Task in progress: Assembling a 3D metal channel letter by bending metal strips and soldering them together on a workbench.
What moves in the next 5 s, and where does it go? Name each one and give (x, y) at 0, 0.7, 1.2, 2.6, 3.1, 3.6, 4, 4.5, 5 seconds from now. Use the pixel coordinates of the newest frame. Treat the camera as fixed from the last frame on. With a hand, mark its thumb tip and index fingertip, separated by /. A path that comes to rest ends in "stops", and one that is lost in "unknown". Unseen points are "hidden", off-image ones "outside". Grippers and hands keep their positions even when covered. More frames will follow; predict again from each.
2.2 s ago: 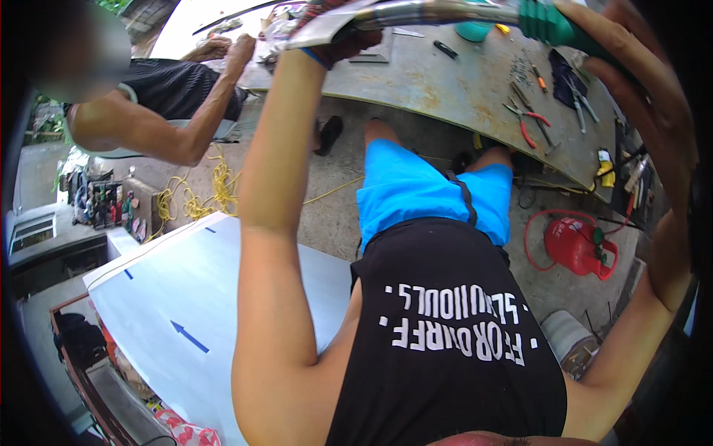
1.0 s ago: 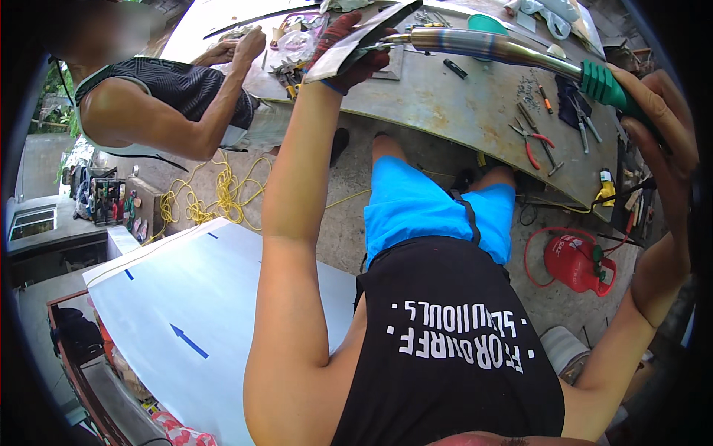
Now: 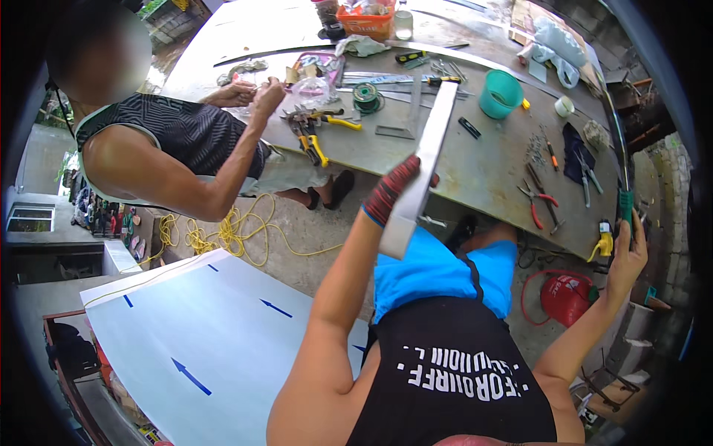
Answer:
long metal channel letter piece: (426, 162) (423, 160) (429, 158) (419, 158) (429, 161) (431, 160) (408, 159) (386, 165) (396, 165)
green-handled soldering iron: (625, 192) (591, 171) (588, 174) (592, 188) (592, 191) (593, 191) (604, 177) (594, 164) (590, 169)
left hand: (414, 161)/(430, 162) (419, 171)/(424, 154) (425, 170)/(430, 155) (408, 158)/(425, 163) (417, 143)/(444, 143) (422, 145)/(445, 146) (391, 150)/(414, 165) (371, 180)/(390, 190) (387, 176)/(405, 186)
right hand: (624, 223)/(629, 209) (594, 195)/(595, 189) (589, 198)/(590, 192) (587, 217)/(588, 210) (590, 218)/(588, 211) (589, 216)/(588, 210) (596, 200)/(603, 196) (589, 175)/(595, 179) (585, 176)/(590, 179)

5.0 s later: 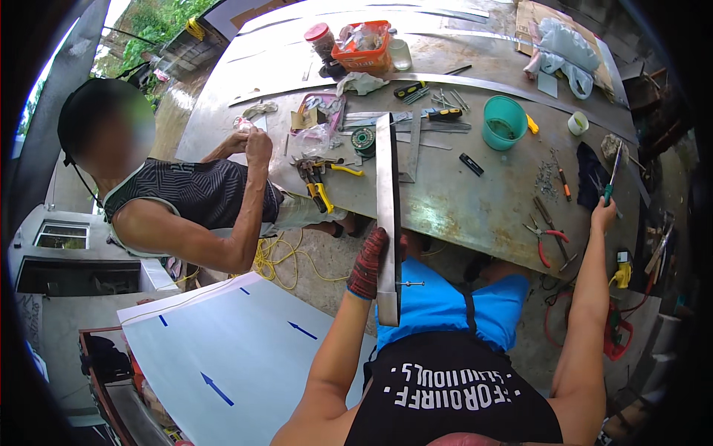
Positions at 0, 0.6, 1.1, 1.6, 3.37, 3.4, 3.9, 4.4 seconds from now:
long metal channel letter piece: (388, 217) (375, 187) (363, 158) (413, 186) (427, 207) (427, 207) (419, 211) (411, 216)
left hand: (378, 231)/(399, 236) (361, 186)/(385, 190) (347, 159)/(365, 159) (400, 196)/(421, 202) (409, 221)/(436, 215) (409, 221)/(436, 215) (399, 226)/(432, 214) (391, 252)/(422, 203)
right hand: (604, 195)/(611, 197) (501, 215)/(498, 197) (497, 242)/(496, 225) (443, 269)/(445, 255) (430, 284)/(434, 274) (430, 284)/(435, 274) (468, 293)/(500, 254) (520, 286)/(538, 259)

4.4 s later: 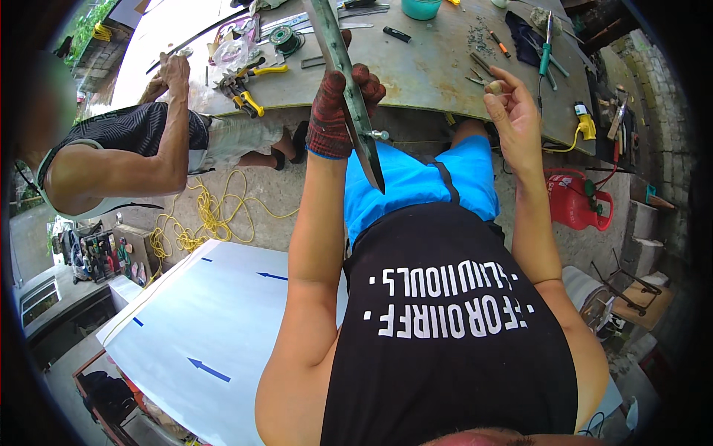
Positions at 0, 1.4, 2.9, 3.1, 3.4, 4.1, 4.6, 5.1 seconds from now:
long metal channel letter piece: (343, 76) (351, 60) outside outside outside hidden hidden hidden
left hand: (326, 73)/(350, 36) (361, 55)/(365, 46) outside outside outside (618, 131)/(622, 124) (585, 157)/(590, 154) (640, 314)/(650, 319)
right hand: (484, 96)/(492, 70) (491, 113)/(494, 100) (503, 231)/(507, 232) (507, 227)/(510, 230) (511, 228)/(513, 231) (562, 290)/(561, 290) (584, 302)/(584, 303) (583, 324)/(583, 324)

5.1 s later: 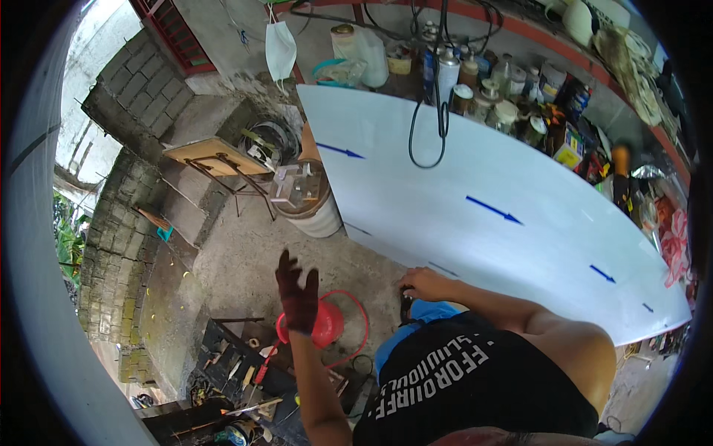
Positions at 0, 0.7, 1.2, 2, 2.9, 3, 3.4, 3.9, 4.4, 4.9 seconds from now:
crumpled clear plastic bag: (342, 71) (352, 73) (341, 42) (349, 47) (355, 37) (358, 40) (339, 42) (334, 40) (345, 38) (356, 70)
left hand: (314, 276)/(286, 254) (357, 81)/(346, 66) (338, 37)/(335, 34) (347, 30)/(348, 28) (356, 44)/(361, 25) (338, 61)/(336, 41) (334, 30)/(335, 17) (332, 28)/(334, 15) (332, 37)/(332, 25) (346, 85)/(345, 79)
right hand: (409, 294)/(403, 287) (426, 245)/(423, 238) (376, 217)/(375, 211) (361, 130)/(362, 119) (366, 52)/(369, 51) (363, 45)/(367, 45) (352, 78)/(350, 67) (353, 55)/(349, 52) (351, 61)/(351, 57) (394, 56)/(398, 54)

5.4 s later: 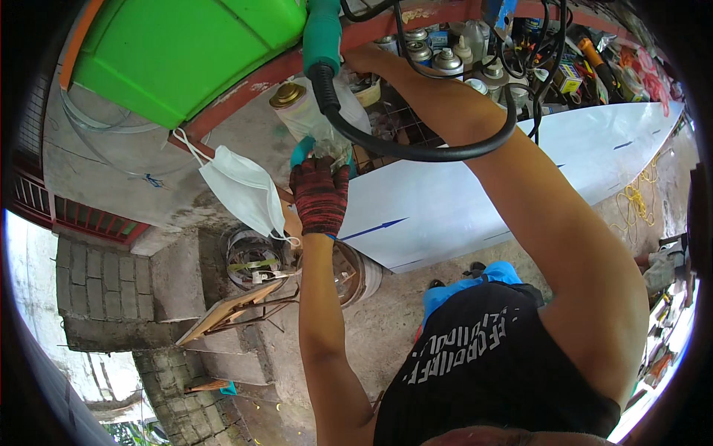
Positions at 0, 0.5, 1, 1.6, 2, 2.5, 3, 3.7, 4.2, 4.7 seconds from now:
yellowish round tub with plastic bag inside: (364, 87) (364, 87) (364, 87) (353, 79) (347, 75) (338, 70) (368, 92) (480, 235) (616, 265) (629, 278)
left hand: (344, 170)/(328, 156) (346, 174)/(331, 162) (343, 173)/(329, 161) (344, 173)/(330, 161) (346, 172)/(332, 159) (343, 168)/(331, 155) (368, 182)/(329, 155) (434, 224)/(461, 207) (587, 251)/(592, 241) (611, 301)/(621, 268)
right hand: (346, 71)/(345, 56) (317, 64)/(308, 51) (327, 70)/(313, 62) (368, 100)/(354, 90) (363, 95)/(354, 86) (356, 65)/(352, 58) (411, 102)/(397, 92) (509, 284)/(509, 277) (626, 301)/(633, 290) (633, 278)/(641, 263)

